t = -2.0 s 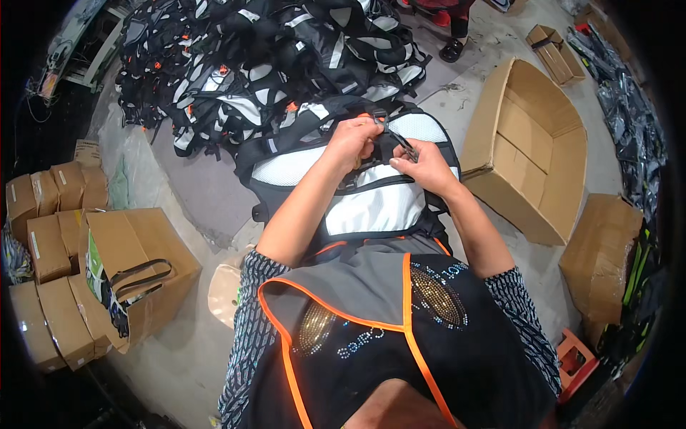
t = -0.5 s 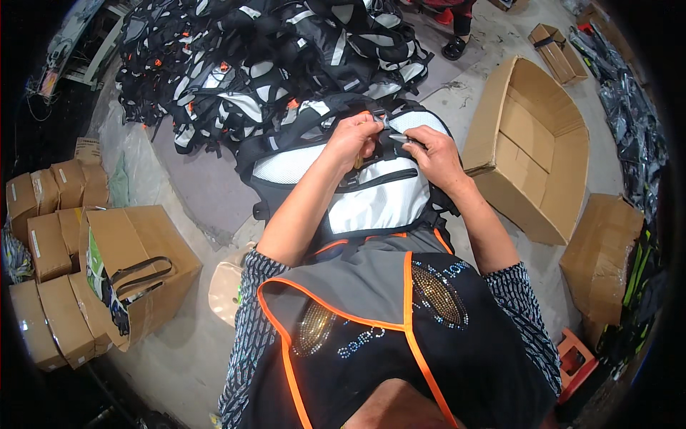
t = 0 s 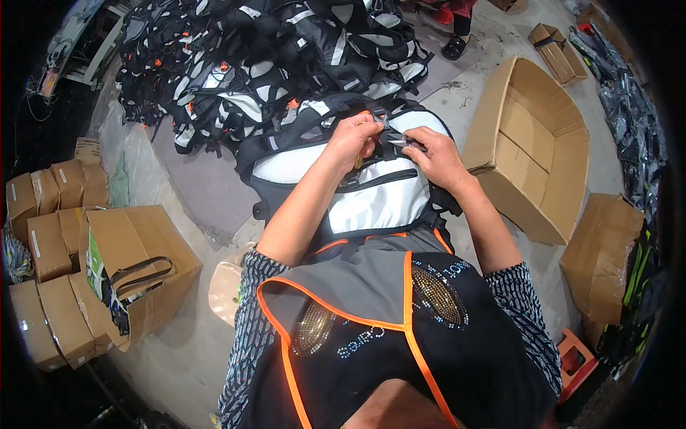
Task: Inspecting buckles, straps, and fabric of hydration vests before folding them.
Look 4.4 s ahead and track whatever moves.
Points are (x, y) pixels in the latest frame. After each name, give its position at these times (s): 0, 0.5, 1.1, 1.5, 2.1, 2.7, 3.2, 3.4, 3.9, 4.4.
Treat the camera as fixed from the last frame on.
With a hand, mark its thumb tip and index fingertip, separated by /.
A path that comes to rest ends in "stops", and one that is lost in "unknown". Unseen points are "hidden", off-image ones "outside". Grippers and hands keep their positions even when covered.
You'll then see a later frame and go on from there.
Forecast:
metal thread snips: (407, 143) (402, 142) (397, 142) (431, 127) (401, 135) (409, 131) (403, 134) (413, 127) (403, 144) (404, 158)
small yellow lighter: (358, 160) (359, 159) (360, 159) (359, 158) (360, 158) (359, 158) (358, 158) (359, 157) (349, 150) (345, 154)
right hand: (411, 150)/(408, 140) (407, 150)/(409, 141) (398, 144)/(394, 138) (421, 129)/(421, 125) (397, 143)/(394, 142) (396, 144)/(394, 141) (402, 137)/(402, 133) (400, 138)/(402, 133) (393, 158)/(394, 154) (398, 160)/(399, 156)

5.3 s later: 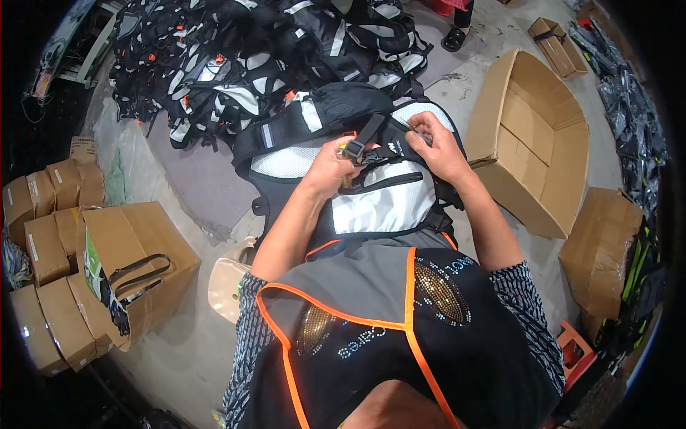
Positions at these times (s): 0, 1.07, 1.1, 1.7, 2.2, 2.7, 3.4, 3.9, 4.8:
metal thread snips: (418, 134) (414, 130) (416, 129) (446, 157) (445, 147) (448, 142) (422, 173) (452, 146) (436, 160)
small yellow lighter: (344, 151) (345, 151) (345, 150) (363, 144) (368, 160) (386, 168) (385, 152) stops
left hand: (361, 166)/(370, 149) (362, 167)/(367, 149) (363, 166)/(368, 149) (382, 148)/(376, 138) (381, 179)/(374, 162) (400, 172)/(397, 146) (394, 163)/(395, 163) (394, 161)/(396, 162) (390, 164)/(393, 157)
right hand: (414, 137)/(413, 137) (413, 144)/(410, 137) (415, 143)/(412, 137) (430, 176)/(424, 162) (430, 169)/(423, 153) (426, 160)/(423, 149) (422, 173)/(419, 168) (438, 154)/(434, 139) (418, 174)/(415, 166)

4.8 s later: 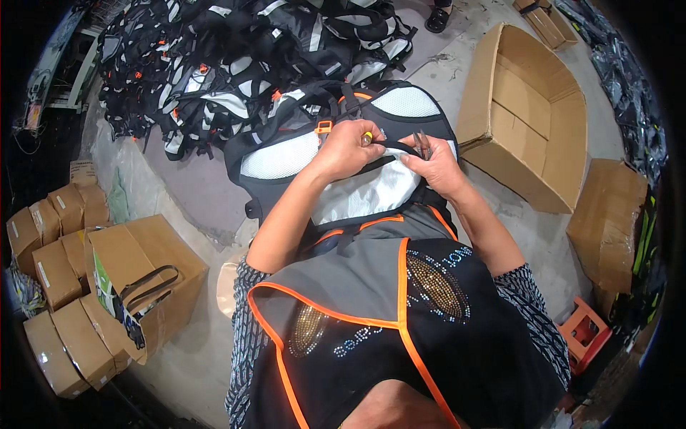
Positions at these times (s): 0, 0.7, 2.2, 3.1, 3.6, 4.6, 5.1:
black and white hydration backpack: (354, 178) (364, 165) (338, 168) (306, 182) (293, 179) (306, 185) (301, 184)
metal thread snips: (422, 145) (479, 140) (463, 151) (358, 193) (299, 220) (387, 160) (386, 160)
small yellow lighter: (367, 138) (359, 137) (224, 232) (202, 247) (201, 250) (218, 250) (222, 259)
left hand: (374, 154)/(378, 146) (355, 139)/(356, 123) (223, 235)/(222, 218) (207, 247)/(203, 235) (207, 247)/(203, 237) (225, 250)/(221, 239) (230, 260)/(226, 248)
right hand: (406, 160)/(401, 153) (461, 149)/(458, 145) (467, 170)/(459, 150) (363, 205)/(349, 187) (310, 215)/(297, 205) (388, 175)/(372, 161) (387, 175)/(373, 159)

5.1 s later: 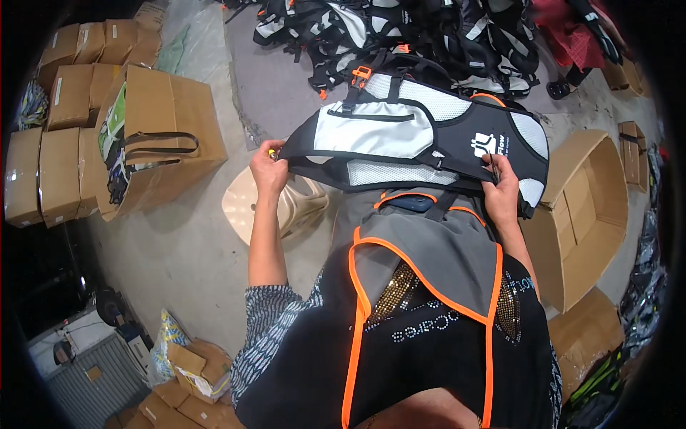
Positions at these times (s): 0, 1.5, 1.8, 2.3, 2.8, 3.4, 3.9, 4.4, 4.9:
black and white hydration backpack: (413, 134) (426, 141) (415, 133) (411, 130) (413, 134) (412, 131) (407, 117) (419, 128) (422, 132)
metal thread snips: (494, 168) (443, 60) (425, 55) (456, 110) (455, 164) (456, 165) (381, 139) (351, 146) (349, 152)
small yellow lighter: (272, 153) (293, 188) (289, 193) (289, 188) (272, 155) (294, 134) (306, 138) (319, 145) (321, 148)
left hand: (281, 159)/(284, 145) (298, 189)/(295, 170) (294, 192)/(290, 173) (295, 187)/(290, 169) (289, 150)/(287, 137) (306, 132)/(306, 132) (318, 136)/(319, 137) (330, 142)/(331, 142) (335, 148)/(335, 149)
right hand: (487, 180)/(485, 159) (450, 76)/(450, 64) (434, 64)/(431, 58) (469, 105)/(457, 85) (470, 172)/(455, 149) (467, 170)/(454, 148) (394, 153)/(391, 133) (363, 151)/(367, 141) (364, 154)/(369, 147)

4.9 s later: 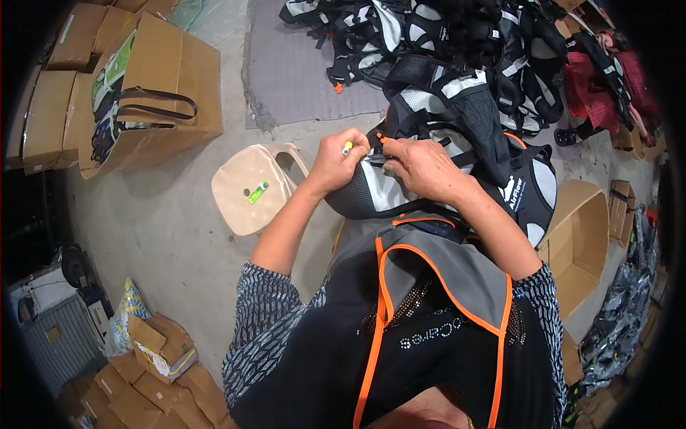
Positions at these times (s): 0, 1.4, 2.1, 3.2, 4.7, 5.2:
metal thread snips: (378, 160) (416, 146) (417, 143) (418, 145) (376, 167) (416, 142)
small yellow lighter: (347, 148) (343, 155) (325, 150) (348, 148) (354, 158) (350, 159)
left hand: (361, 151)/(363, 152) (356, 176)/(358, 165) (341, 153)/(345, 154) (361, 158)/(362, 160) (376, 179)/(374, 172) (371, 177)/(371, 168)
right hand: (393, 166)/(400, 160) (417, 153)/(415, 143) (417, 152)/(415, 143) (415, 153)/(415, 143) (399, 171)/(394, 165) (408, 159)/(407, 157)

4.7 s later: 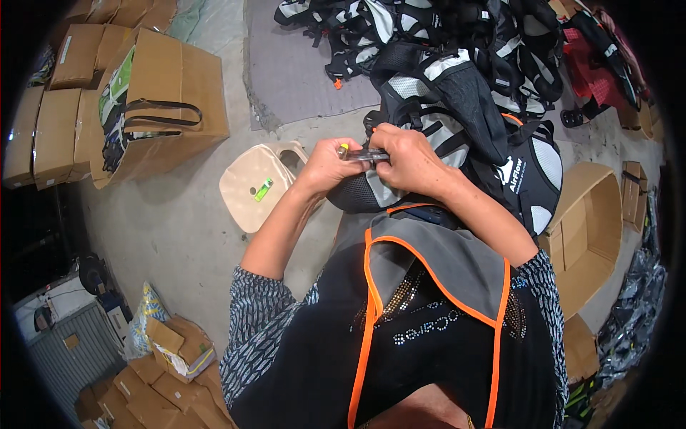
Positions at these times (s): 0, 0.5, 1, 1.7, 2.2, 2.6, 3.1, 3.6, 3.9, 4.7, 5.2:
black and white hydration backpack: (452, 148) (455, 148) (455, 149) (448, 141) (449, 139) (448, 139) (448, 146) (452, 148) (452, 148) (461, 146) (471, 108)
metal thread snips: (364, 156) (403, 128) (416, 119) (478, 116) (451, 137) (449, 151) (429, 185) (565, 185) (567, 219) (548, 224) (601, 215)
small yellow lighter: (343, 149) (340, 150) (337, 152) (337, 142) (379, 95) (345, 85) (323, 105) (328, 106) (309, 130) hidden hidden
left hand: (366, 168)/(364, 161) (362, 167)/(362, 158) (358, 167)/(362, 151) (355, 146)/(360, 135) (389, 102)/(387, 99) (347, 93)/(348, 89) (334, 108)/(333, 103) (350, 105)/(351, 98) (320, 134)/(316, 117) (379, 110)/(407, 108) (388, 73)/(405, 48)
right hand: (388, 158)/(383, 153) (396, 146)/(395, 144) (403, 135)/(396, 125) (459, 125)/(452, 113) (446, 144)/(440, 132) (447, 154)/(438, 140) (436, 189)/(428, 181) (552, 181)/(543, 177) (559, 214)/(557, 209) (544, 220)/(557, 201) (587, 199)/(590, 185)

